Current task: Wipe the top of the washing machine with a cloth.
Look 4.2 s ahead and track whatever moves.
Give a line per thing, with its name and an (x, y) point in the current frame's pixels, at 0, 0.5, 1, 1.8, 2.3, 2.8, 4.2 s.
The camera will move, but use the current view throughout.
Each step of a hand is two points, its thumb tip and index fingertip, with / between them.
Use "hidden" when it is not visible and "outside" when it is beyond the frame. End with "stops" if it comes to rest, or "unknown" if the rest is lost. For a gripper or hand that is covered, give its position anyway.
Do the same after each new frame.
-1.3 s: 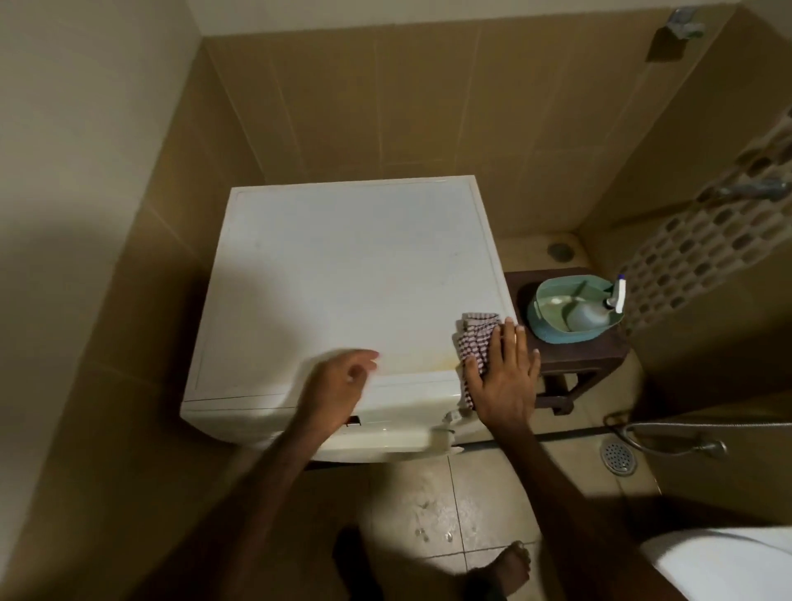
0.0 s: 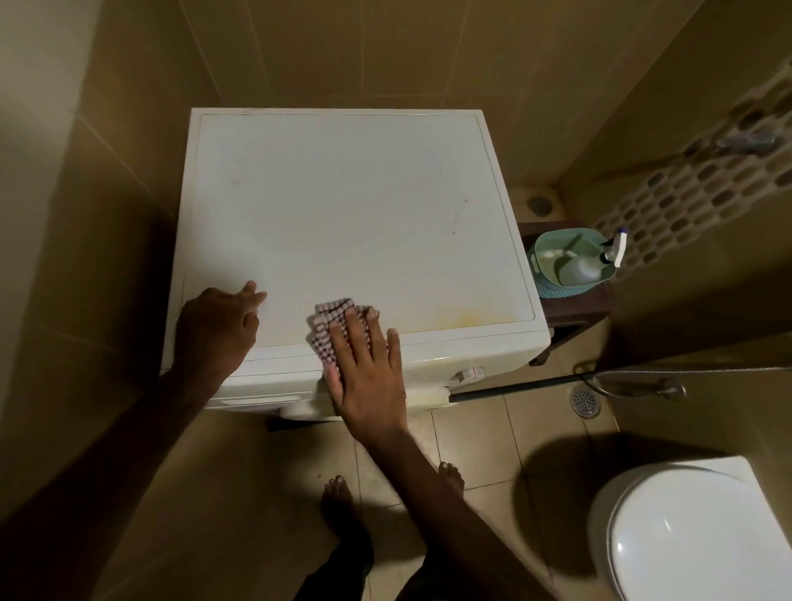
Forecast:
checkered cloth: (340, 328) (338, 297) (256, 275) (169, 346) (306, 307) (235, 327) (502, 331)
left hand: (248, 310)/(258, 291) (231, 305)/(255, 285) (156, 340)/(145, 316) (117, 355)/(117, 336) (183, 344)/(197, 318) (185, 332)/(187, 304) (417, 314)/(435, 303)
right hand: (332, 363)/(343, 320) (315, 328)/(333, 288) (252, 298)/(262, 259) (156, 373)/(152, 339) (292, 323)/(313, 291) (210, 363)/(215, 321) (477, 337)/(514, 330)

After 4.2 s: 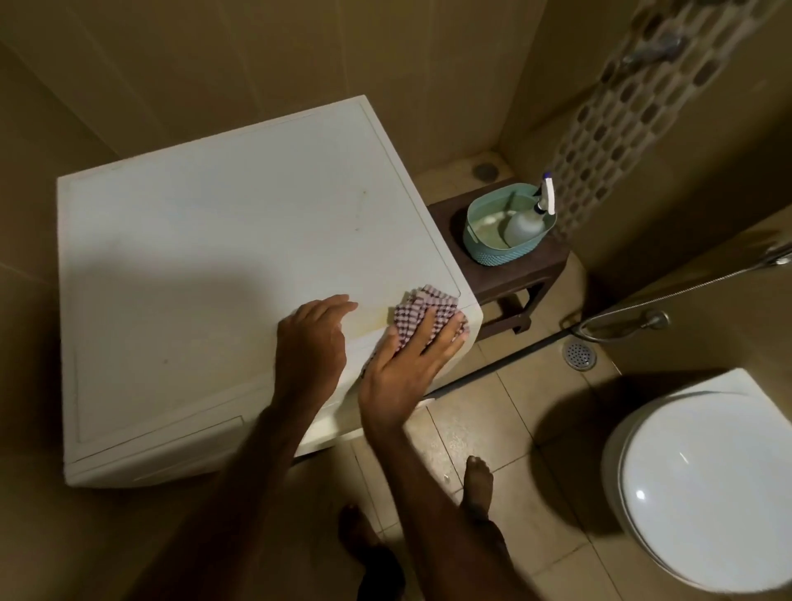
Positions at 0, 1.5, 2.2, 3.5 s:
checkered cloth: (424, 317) (466, 277) (398, 228) (508, 309)
left hand: (329, 325)/(349, 308) (336, 272)/(356, 249) (216, 363)/(235, 329) (495, 292)/(492, 293)
right hand: (400, 331)/(438, 313) (445, 280)/(471, 260) (374, 235)/(398, 212) (531, 267)/(518, 262)

